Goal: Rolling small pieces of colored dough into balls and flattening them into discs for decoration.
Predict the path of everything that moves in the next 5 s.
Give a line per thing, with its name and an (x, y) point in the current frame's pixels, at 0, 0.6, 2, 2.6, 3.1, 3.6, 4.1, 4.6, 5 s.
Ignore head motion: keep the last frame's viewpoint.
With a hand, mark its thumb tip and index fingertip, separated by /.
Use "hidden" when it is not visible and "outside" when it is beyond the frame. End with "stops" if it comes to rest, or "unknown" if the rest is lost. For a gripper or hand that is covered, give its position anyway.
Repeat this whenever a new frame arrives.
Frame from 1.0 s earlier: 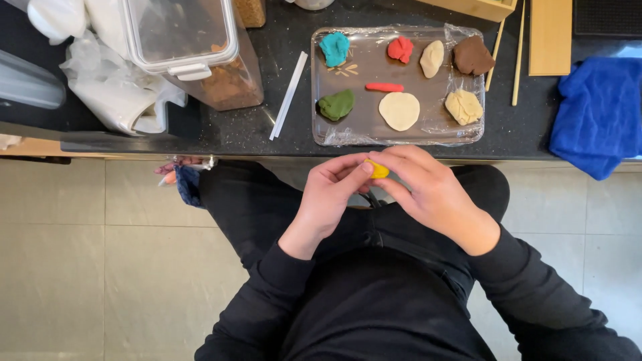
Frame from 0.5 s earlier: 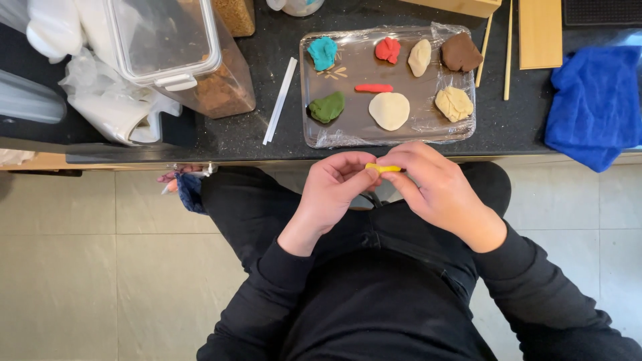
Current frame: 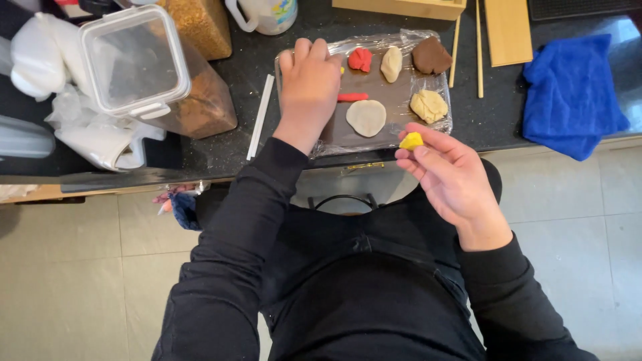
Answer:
yellow dough piece: (411, 140) (380, 166) hidden hidden hidden (326, 188) (312, 185) (298, 183) (321, 164)
left hand: (325, 75)/(333, 73) (358, 153)/(376, 135) (236, 180)/(263, 124) (225, 180)/(250, 113) (243, 185)/(265, 117) (260, 155)/(312, 105) (253, 171)/(292, 111) (245, 152)/(298, 116) (329, 165)/(327, 144)
right hand: (417, 153)/(409, 129) (385, 160)/(379, 161) (274, 210)/(284, 115) (297, 192)/(281, 132) (317, 139)/(335, 68) (358, 113)/(355, 54) (300, 175)/(310, 110) (329, 190)/(328, 182) (349, 166)/(348, 167)

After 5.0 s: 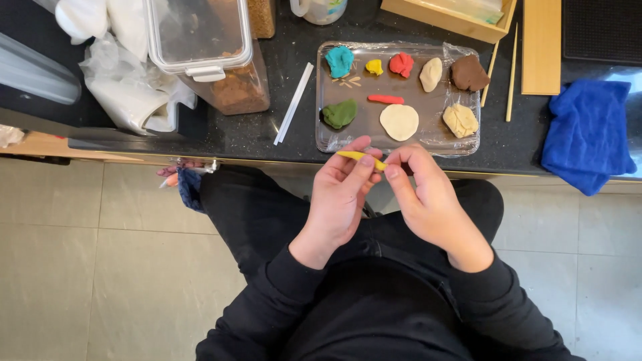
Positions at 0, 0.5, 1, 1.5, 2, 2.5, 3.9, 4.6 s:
yellow dough piece: (361, 157) (322, 150) (325, 148) (342, 159) (357, 168) (385, 203) (398, 183) (396, 167)
left hand: (369, 160)/(366, 139) (329, 153)/(321, 132) (327, 148)/(323, 136) (354, 158)/(348, 150) (370, 172)/(363, 158) (392, 218)/(393, 201) (395, 195)/(395, 171) (398, 188)/(398, 164)
right hand: (393, 163)/(390, 164) (379, 65)/(379, 66) (372, 77)/(371, 73) (363, 164)/(366, 157) (385, 181)/(379, 169) (383, 193)/(380, 187) (403, 181)/(405, 173) (413, 151)/(398, 149)

